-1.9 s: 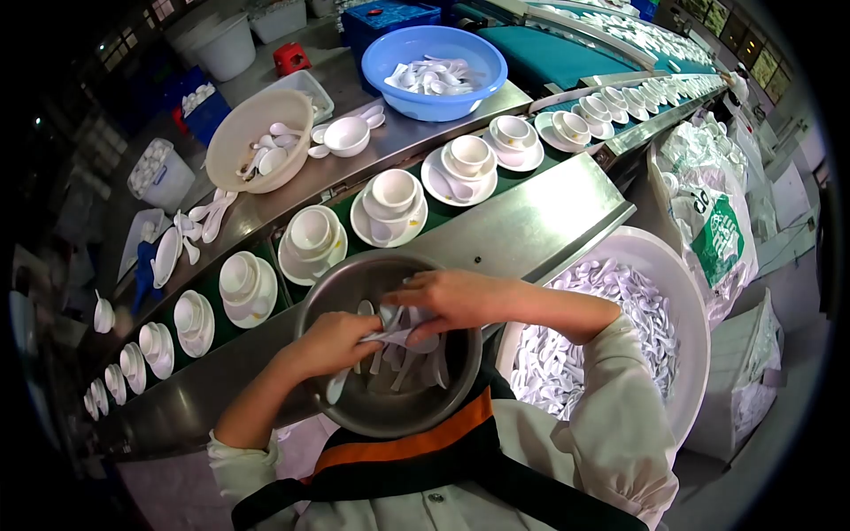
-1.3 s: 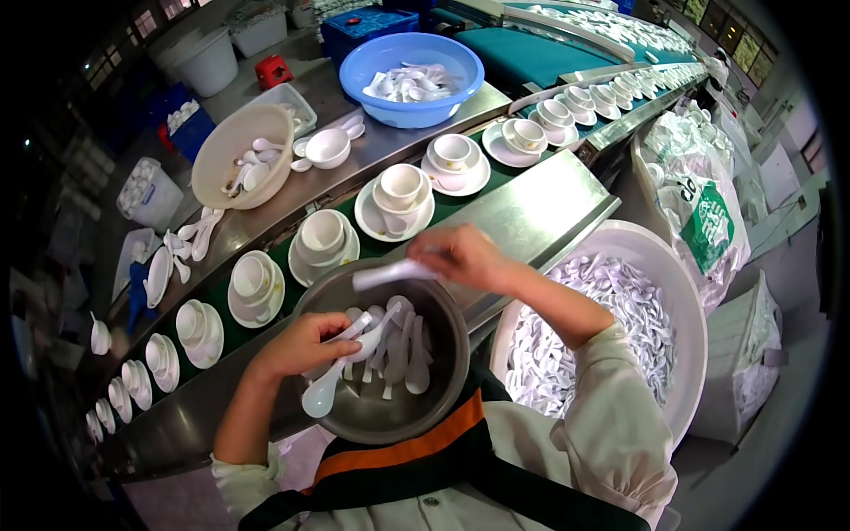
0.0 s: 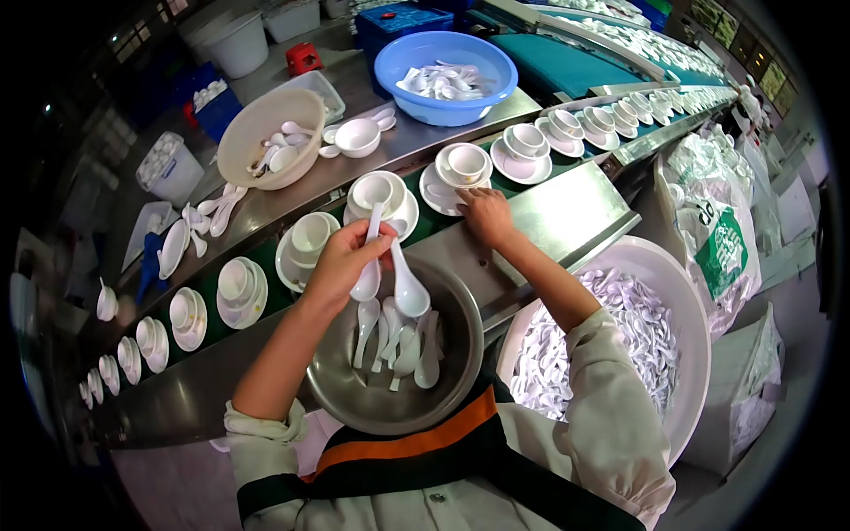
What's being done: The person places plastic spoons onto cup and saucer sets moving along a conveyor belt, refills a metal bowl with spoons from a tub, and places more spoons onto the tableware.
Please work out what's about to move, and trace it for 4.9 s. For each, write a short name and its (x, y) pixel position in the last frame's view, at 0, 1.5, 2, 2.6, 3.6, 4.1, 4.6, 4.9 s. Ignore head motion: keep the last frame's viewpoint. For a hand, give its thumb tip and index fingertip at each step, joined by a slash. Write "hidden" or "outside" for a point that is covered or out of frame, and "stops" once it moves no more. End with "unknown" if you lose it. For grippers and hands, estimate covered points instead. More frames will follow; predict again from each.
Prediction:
white plastic spoon: (368, 265) (476, 194) (440, 199) hidden hidden hidden hidden hidden
white plastic spoon: hidden hidden (394, 313) (420, 243) hidden hidden hidden hidden
white plastic spoon: hidden hidden hidden (355, 250) (446, 209) (401, 227) hidden hidden
white plastic spoon: hidden hidden hidden hidden (370, 312) (394, 278) (449, 193) (425, 199)
white plastic spoon: hidden hidden hidden hidden (385, 326) (411, 300) (416, 251) (438, 218)
left hand: (390, 239)/(394, 235) (399, 300)/(374, 291) (393, 334)/(395, 307) (369, 267)/(365, 259) (384, 335)/(362, 323) (386, 300)/(388, 281) (394, 254)/(391, 256) (410, 228)/(398, 212)
right hand: (461, 202)/(461, 195) (476, 195)/(477, 195) (423, 266)/(411, 242) (441, 229)/(436, 231) (454, 209)/(453, 204) (413, 291)/(397, 265) (458, 201)/(457, 188) (460, 216)/(451, 210)

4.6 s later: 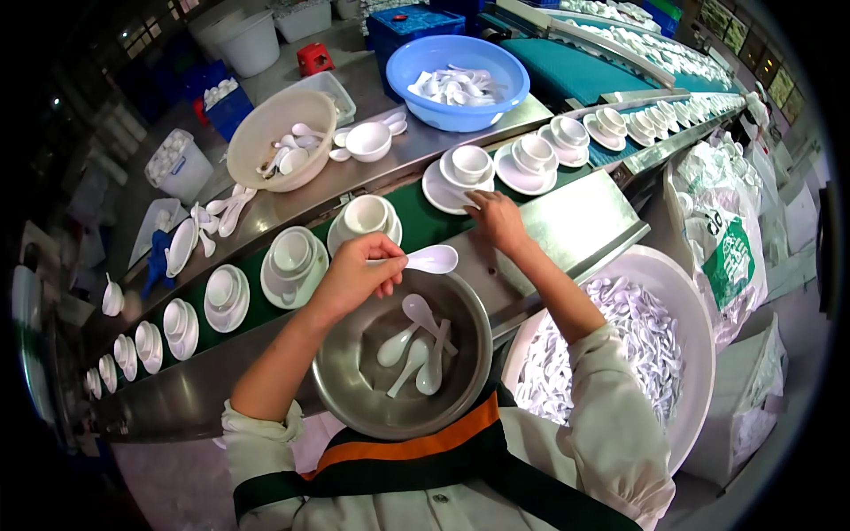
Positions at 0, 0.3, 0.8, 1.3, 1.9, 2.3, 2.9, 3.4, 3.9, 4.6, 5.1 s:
round metal bowl: (401, 349) (401, 349) (401, 349) (401, 349) (401, 349) (401, 349) (401, 349) (401, 349) (378, 354) (376, 358) (387, 357)
white plastic spoon: (460, 199) (436, 206) hidden hidden hidden hidden hidden hidden hidden hidden hidden
white plastic spoon: (425, 259) (448, 226) (463, 204) (463, 204) hidden hidden hidden hidden hidden hidden hidden
white plastic spoon: hidden hidden hidden hidden (407, 334) (425, 247) hidden hidden hidden hidden hidden
white plastic spoon: hidden hidden hidden hidden (382, 337) (399, 261) (433, 226) hidden hidden hidden hidden
white plastic spoon: hidden hidden hidden hidden (376, 360) (411, 289) (396, 227) (423, 218) (501, 202) hidden hidden
white plastic spoon: (396, 345) (396, 345) (396, 345) (396, 345) (396, 345) (396, 345) (396, 345) (396, 345) (416, 289) (444, 213) (429, 214)
left hand: (404, 261)/(401, 263) (420, 235)/(408, 219) (414, 319)/(405, 312) (394, 324)/(361, 304) (410, 318)/(409, 310) (412, 236)/(407, 229) (397, 197)/(404, 202) (404, 197)/(424, 210) (402, 330)/(406, 310) (408, 241)/(408, 226) (328, 384)/(338, 372)
right hand: (468, 208)/(468, 195) (470, 223)/(461, 217) (479, 231)/(472, 216) (502, 195)/(502, 200) (443, 246)/(440, 236) (438, 241)/(435, 241) (443, 223)/(434, 224) (451, 210)/(442, 211) (501, 197)/(505, 202) (458, 217)/(456, 217) (481, 352)/(487, 299)

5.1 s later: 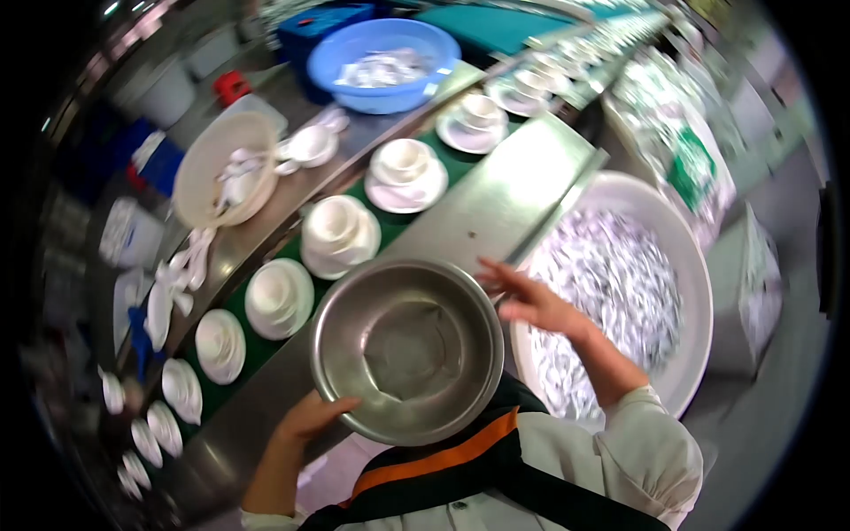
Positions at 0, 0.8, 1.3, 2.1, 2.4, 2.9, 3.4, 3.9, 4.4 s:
round metal bowl: (408, 350) (597, 257) (595, 285) (615, 309) (633, 292) (413, 336) (331, 384) stops
white plastic spoon: hidden hidden hidden hidden (697, 259) (529, 166) (380, 225) (264, 279) (253, 299)
left hand: (357, 399)/(360, 384) (573, 267)/(577, 236) (574, 273)/(569, 278) (589, 317)/(591, 307) (605, 309)/(607, 296) (361, 403)/(352, 375) (301, 434)/(297, 418) (257, 415)/(237, 381) (187, 383)/(196, 384)
right hand: (499, 312)/(484, 261) (657, 327)/(668, 330) (622, 286)/(637, 282) (646, 323)/(649, 301) (713, 291)/(718, 268) (557, 164)/(525, 160) (336, 183)/(326, 182) (268, 248)/(269, 246) (243, 284)/(251, 287)

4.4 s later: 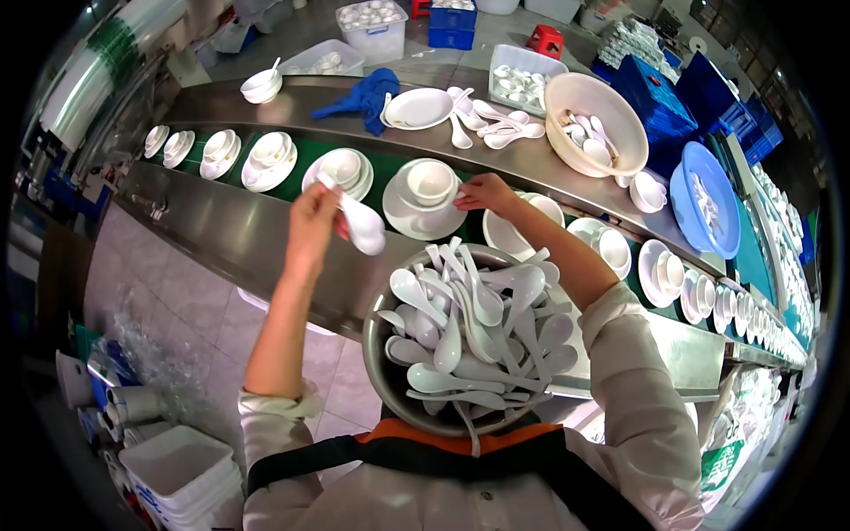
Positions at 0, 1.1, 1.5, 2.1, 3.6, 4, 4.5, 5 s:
white plastic spoon: (357, 220) (346, 188) hidden hidden hidden hidden hidden hidden
left hand: (337, 191)/(343, 201) (344, 159)/(344, 164) (413, 200)/(416, 184) (362, 186)/(354, 178) (376, 197)/(373, 199) (312, 179)/(297, 175) (342, 175)/(340, 169) (510, 295)/(523, 260)
right hand: (459, 185)/(457, 192) (535, 275)/(538, 269) (609, 254)/(607, 246) (515, 266)/(518, 255) (533, 242)/(537, 234) (512, 299)/(514, 283) (525, 257)/(528, 255) (609, 268)/(599, 264)

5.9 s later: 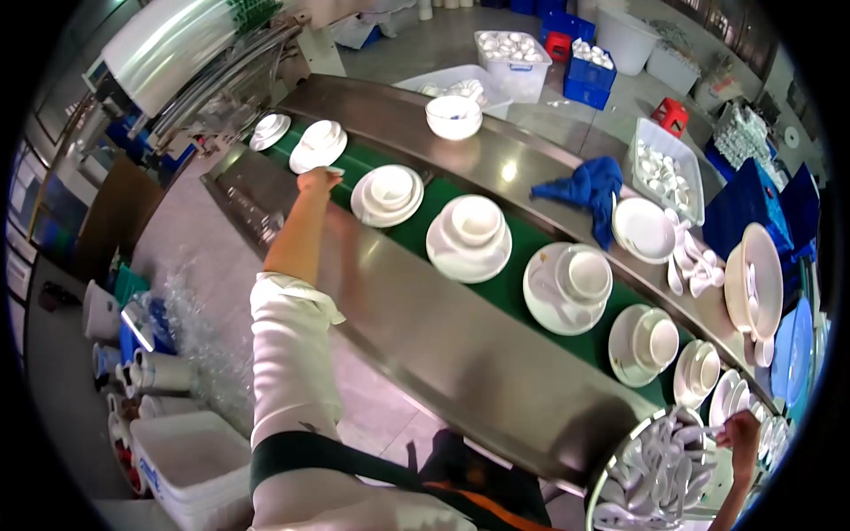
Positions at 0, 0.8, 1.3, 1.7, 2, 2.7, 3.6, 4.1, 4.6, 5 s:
round metal bowl: (653, 481) (653, 481) (652, 476) (631, 452) stops
white plastic spoon: hidden hidden hidden (699, 381) (674, 352) hidden hidden hidden hidden hidden
white plastic spoon: hidden hidden hidden hidden hidden hidden (628, 305) (511, 249) hidden hidden
white plastic spoon: hidden hidden hidden hidden hidden hidden hidden (726, 414) (698, 386) (705, 397)
white plastic spoon: hidden hidden hidden hidden hidden hidden hidden hidden (666, 403) (604, 311)
white plastic spoon: hidden hidden hidden hidden hidden hidden (682, 434) (682, 434) (682, 434) (699, 437)
left hand: (325, 163)/(328, 165) (576, 368)/(578, 363) (633, 478)/(656, 446) (631, 468)/(638, 425) (644, 459)/(649, 453) (491, 247)/(478, 240) (629, 314)/(620, 313) (514, 254)/(503, 249) (665, 445)/(675, 439) (615, 299)/(601, 302)
right hand: (730, 423)/(729, 425) (606, 319)/(600, 328) (671, 461)/(677, 455) (703, 370)/(707, 374) (679, 351)/(677, 354) (666, 419)/(673, 410) (709, 393)/(703, 382) (734, 419)/(736, 414) (704, 398)/(708, 390) (721, 437)/(726, 430)

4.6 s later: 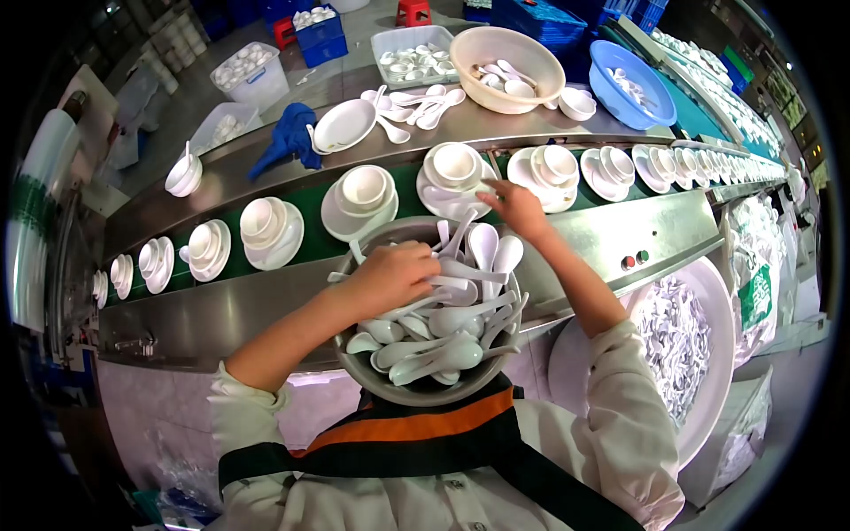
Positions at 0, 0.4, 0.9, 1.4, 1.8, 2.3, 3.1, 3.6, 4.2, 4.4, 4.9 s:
round metal bowl: (425, 312) (425, 312) (425, 312) (441, 318) (455, 314) (463, 315) (479, 308) (480, 298) stops
white plastic spoon: (452, 196) (409, 206) hidden hidden hidden hidden hidden hidden hidden hidden hidden
white plastic spoon: (359, 254) (286, 225) hidden hidden hidden hidden hidden hidden hidden hidden hidden
white plastic spoon: (483, 252) (505, 240) (483, 205) hidden hidden hidden hidden hidden hidden hidden hidden
white plastic spoon: hidden hidden (509, 259) (509, 259) (548, 249) (502, 201) hidden hidden hidden hidden hidden
white plastic spoon: hidden hidden hidden hidden hidden hidden hidden hidden (568, 193) (594, 193) hidden
white plastic spoon: hidden hidden hidden hidden hidden hidden hidden hidden (454, 247) (503, 199) (442, 196)
left hand: (427, 289)/(431, 273) (283, 210)/(278, 222) (305, 191)/(299, 183) (422, 257)/(421, 229) (436, 269)/(432, 253) (438, 269)/(431, 256) (445, 278)/(441, 263) (473, 301)/(463, 287) (518, 274)/(511, 271) (515, 189)/(502, 191) (438, 178)/(435, 181)
right hand: (480, 198)/(488, 186) (512, 220)/(511, 208) (501, 190)/(504, 192) (515, 200)/(525, 200) (540, 237)/(545, 233) (501, 210)/(507, 204) (501, 212)/(496, 206) (523, 210)/(531, 208) (600, 205)/(601, 199) (605, 193)/(609, 193) (530, 224)/(528, 205)

